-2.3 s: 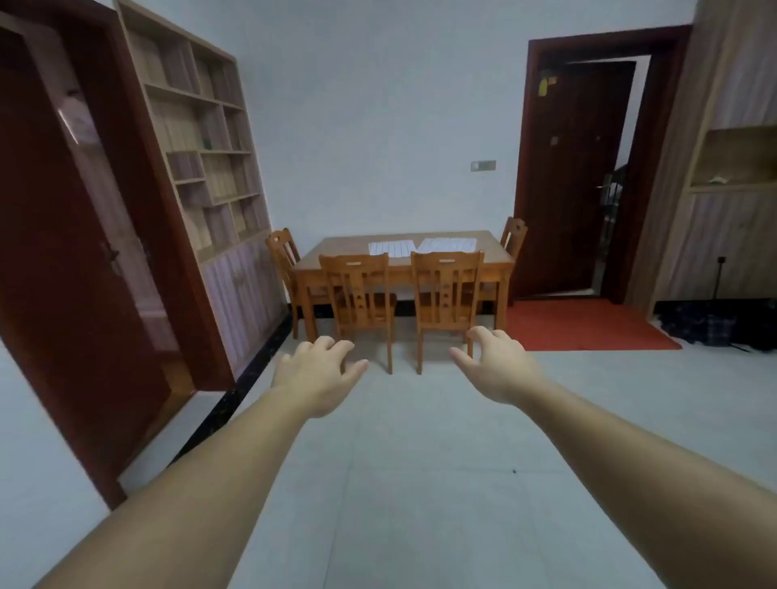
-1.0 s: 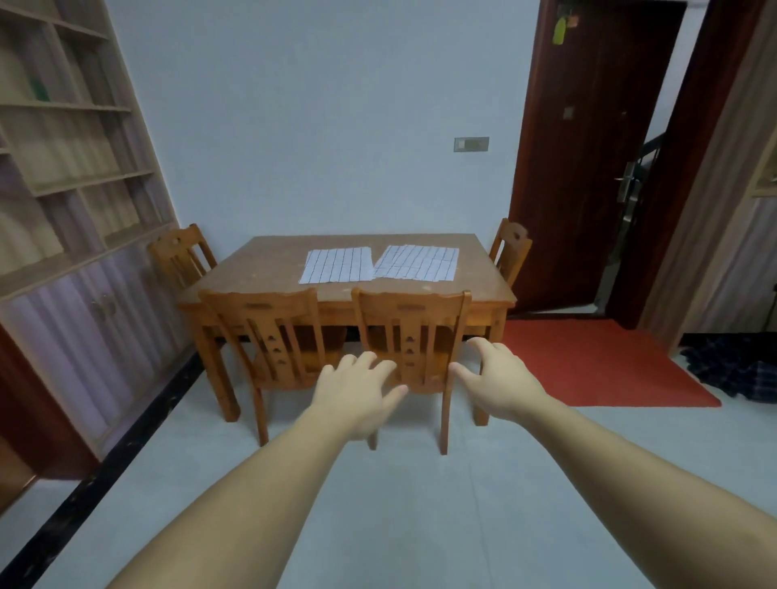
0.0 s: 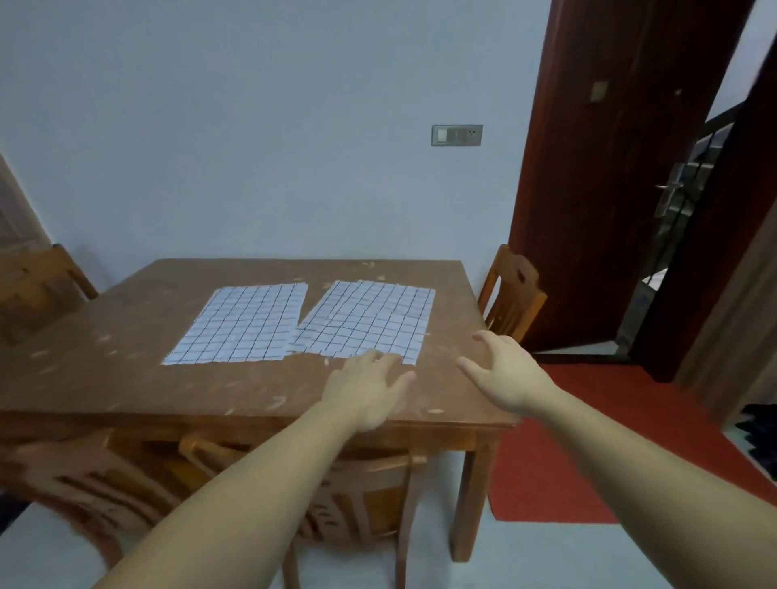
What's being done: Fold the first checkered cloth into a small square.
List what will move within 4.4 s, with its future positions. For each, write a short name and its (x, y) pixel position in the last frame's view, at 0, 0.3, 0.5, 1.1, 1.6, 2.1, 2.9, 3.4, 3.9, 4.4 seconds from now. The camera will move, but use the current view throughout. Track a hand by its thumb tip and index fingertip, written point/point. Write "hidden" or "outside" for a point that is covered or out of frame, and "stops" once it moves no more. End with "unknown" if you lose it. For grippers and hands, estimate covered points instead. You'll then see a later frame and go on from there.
white checkered cloth: (376, 321) (376, 321) (376, 321) (376, 321) (387, 317) (383, 305) (399, 296) (403, 268) (413, 269) (407, 318)
left hand: (415, 370)/(403, 353) (435, 318)/(423, 312) (419, 299)/(408, 296) (388, 326)/(376, 330) (384, 339)/(373, 344) (384, 326)/(382, 322) (387, 265)/(387, 273) (385, 243)/(381, 246) (402, 248)/(404, 249) (388, 302)/(390, 301)
right hand: (456, 356)/(473, 333) (477, 301)/(483, 290) (454, 286)/(457, 275) (408, 323)/(405, 316) (404, 351)/(401, 349) (410, 303)/(411, 306) (426, 254)/(431, 254) (429, 218)/(431, 215) (423, 218)/(425, 220) (391, 253)/(388, 245)

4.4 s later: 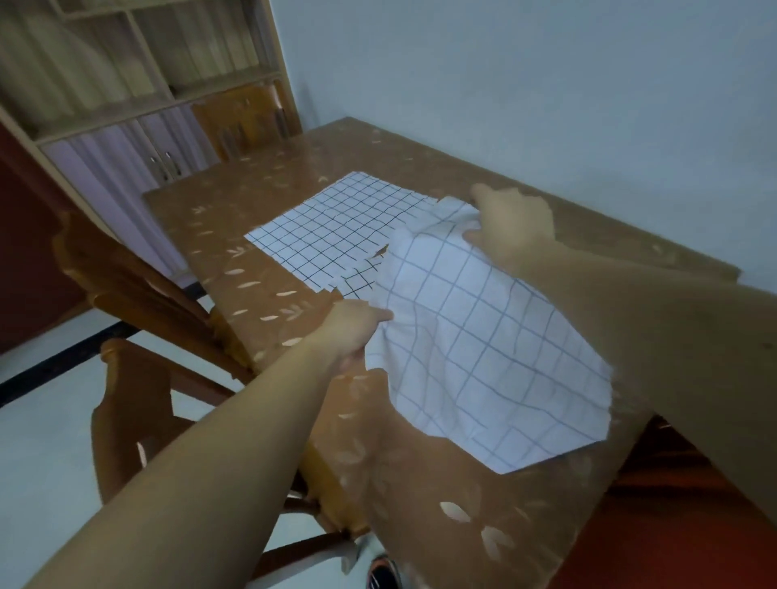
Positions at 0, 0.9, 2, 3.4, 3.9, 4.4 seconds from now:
white checkered cloth: (483, 338) (455, 365) (492, 369) (471, 353) (455, 364) (456, 372)
left hand: (392, 318)/(388, 321) (358, 330)/(352, 341) (460, 352)/(443, 315) (441, 353)/(422, 348) (413, 371)/(392, 363) (410, 385)/(398, 387)
right hand: (472, 227)/(479, 206) (426, 362)/(443, 336) (440, 386)/(427, 393) (475, 442)/(497, 417) (486, 397)/(499, 434) (506, 394)/(510, 412)

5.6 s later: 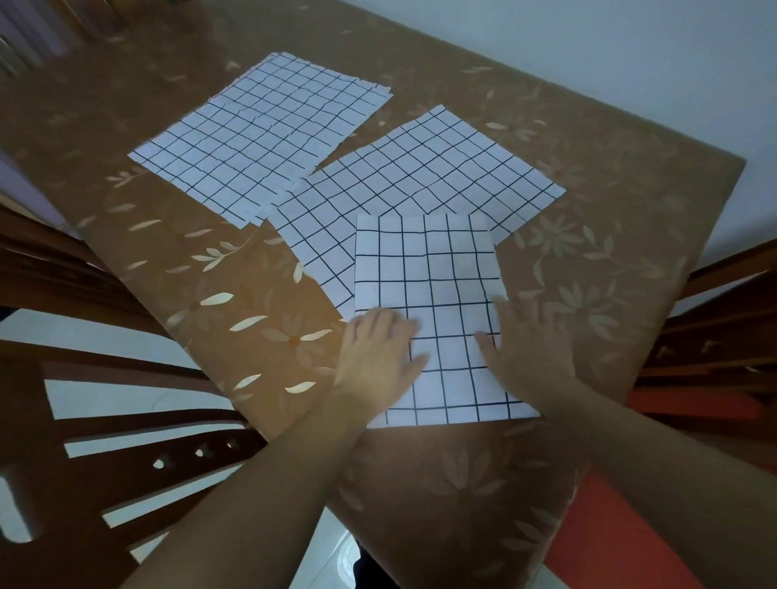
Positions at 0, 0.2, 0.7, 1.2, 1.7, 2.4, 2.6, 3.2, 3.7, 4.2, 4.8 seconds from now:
white checkered cloth: (435, 311) (432, 305) (431, 303) (437, 308) (441, 313) (438, 323) (441, 325) (453, 338) (445, 332) (438, 336) (432, 387)
left hand: (427, 351)/(416, 327) (445, 362)/(428, 313) (450, 361)/(434, 320) (450, 366)/(437, 313) (420, 301)/(408, 265) (412, 378)/(398, 337) (393, 391)/(368, 355) (402, 406)/(398, 429) (397, 408)/(378, 404) (392, 409)/(368, 384) (354, 465)/(370, 431)
right hand: (479, 329)/(498, 299) (419, 320)/(418, 292) (349, 280)/(354, 248) (395, 250)/(404, 218) (447, 283)/(455, 250) (465, 340)/(470, 297) (434, 412)/(427, 361) (444, 448)/(446, 404) (517, 403)/(547, 380) (468, 455)/(480, 393) (528, 427)/(522, 412)

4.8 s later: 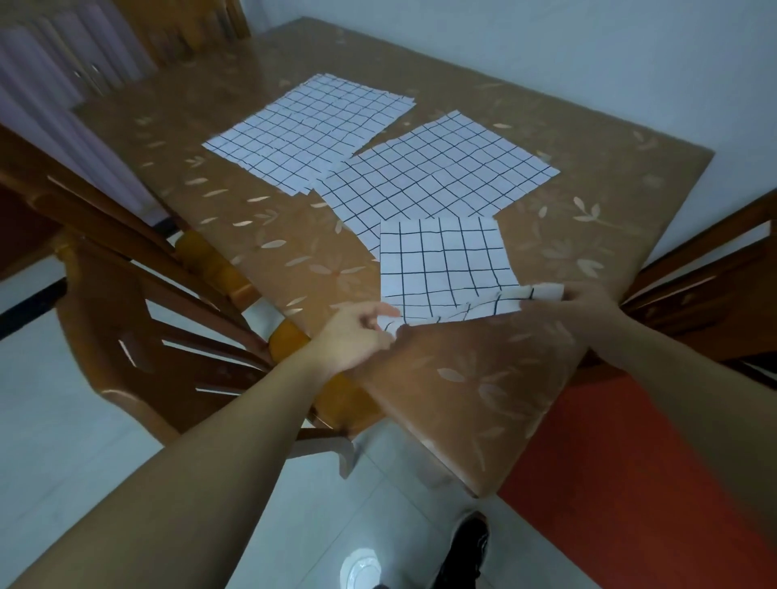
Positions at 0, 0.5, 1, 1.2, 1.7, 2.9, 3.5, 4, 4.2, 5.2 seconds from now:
white checkered cloth: (449, 277) (465, 291) (466, 302) (465, 292) (464, 291) (462, 293) (461, 289) (463, 287) (459, 281) (472, 311)
left hand: (388, 337)/(400, 316) (408, 285)/(385, 314) (411, 311)/(407, 281) (409, 291)/(402, 260) (412, 276)/(403, 250) (439, 289)/(425, 258) (445, 307)/(432, 272) (408, 293)/(398, 268) (387, 249)/(407, 263) (440, 298)/(437, 288)
right hand: (522, 304)/(518, 296) (527, 299)/(521, 294) (519, 291)/(516, 288) (516, 277)/(513, 281) (512, 275)/(524, 287) (494, 291)/(505, 265) (463, 320)/(474, 285) (464, 321)/(466, 327) (477, 298)/(473, 298) (521, 287)/(519, 274)

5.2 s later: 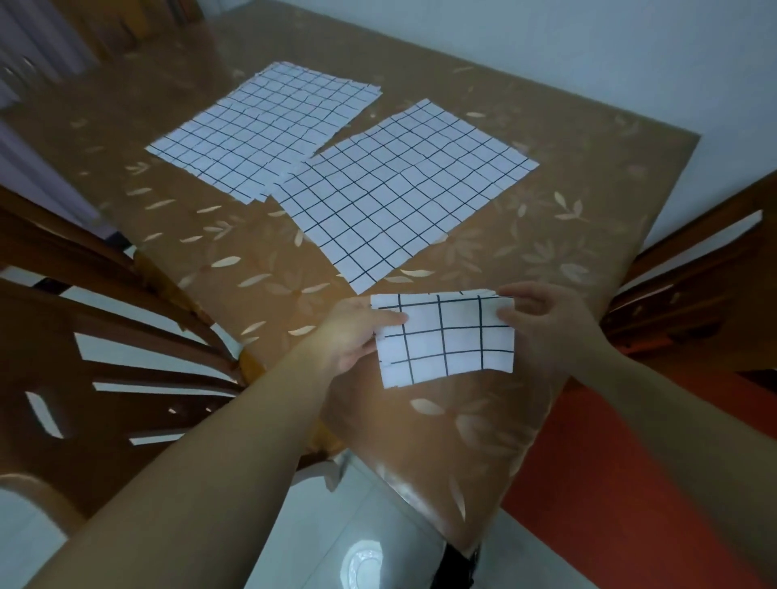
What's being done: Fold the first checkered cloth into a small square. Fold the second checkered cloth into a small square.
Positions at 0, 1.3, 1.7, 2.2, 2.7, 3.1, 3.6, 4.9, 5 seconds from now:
white checkered cloth: (444, 336) (436, 350) (441, 350) (437, 375) (431, 371) (508, 273) (570, 269) (607, 246) (607, 246)
left hand: (409, 323)/(406, 311) (427, 341)/(430, 308) (429, 346)/(409, 302) (435, 324)/(419, 283) (427, 338)/(408, 292) (474, 290)/(437, 274) (549, 268)/(526, 259) (368, 266)/(363, 245) (363, 269)/(363, 248)
right hand: (498, 308)/(495, 294) (449, 340)/(447, 318) (466, 346)/(478, 306) (479, 344)/(489, 347) (473, 369)/(476, 361) (546, 303)/(538, 296) (606, 285)/(599, 280) (369, 257)/(376, 237) (366, 257)/(381, 242)

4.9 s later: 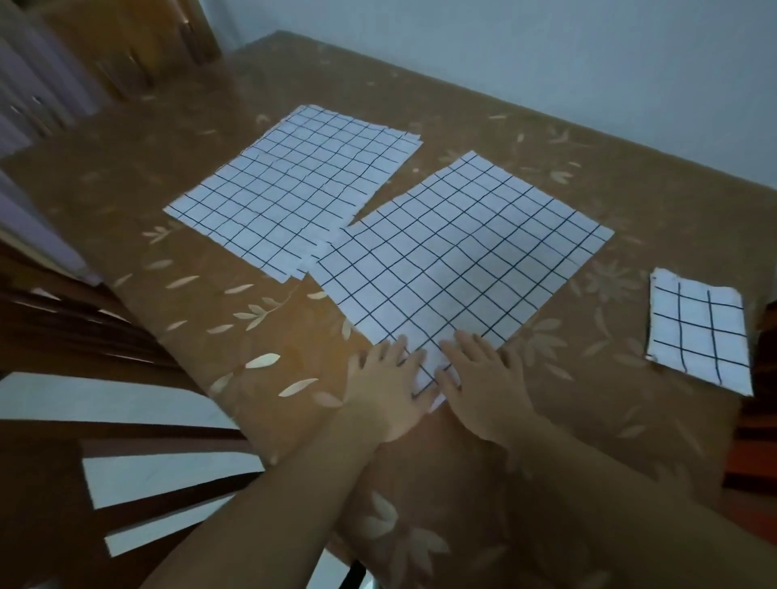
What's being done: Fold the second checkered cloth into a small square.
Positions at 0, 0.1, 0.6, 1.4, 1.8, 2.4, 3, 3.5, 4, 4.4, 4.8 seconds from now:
white checkered cloth: (455, 265) (454, 265) (452, 266) (489, 284) (486, 276) (701, 272) (521, 357) (501, 410) (515, 403) (519, 440) (527, 470)
left hand: (439, 379)/(425, 342) (433, 384)/(426, 347) (409, 374)/(402, 331) (449, 352)/(445, 351) (386, 333)/(379, 312) (469, 236)/(433, 264) (501, 217)/(480, 229) (508, 406)/(498, 400) (505, 448)/(505, 402) (512, 581)/(490, 469) outside/(488, 522)
right hand: (438, 365)/(441, 333) (436, 369)/(446, 338) (462, 363)/(457, 364) (457, 347)/(461, 342) (565, 292)/(547, 271) outside (672, 403)/(684, 411) (656, 404)/(647, 403) (512, 467)/(522, 424) outside/(521, 488) outside

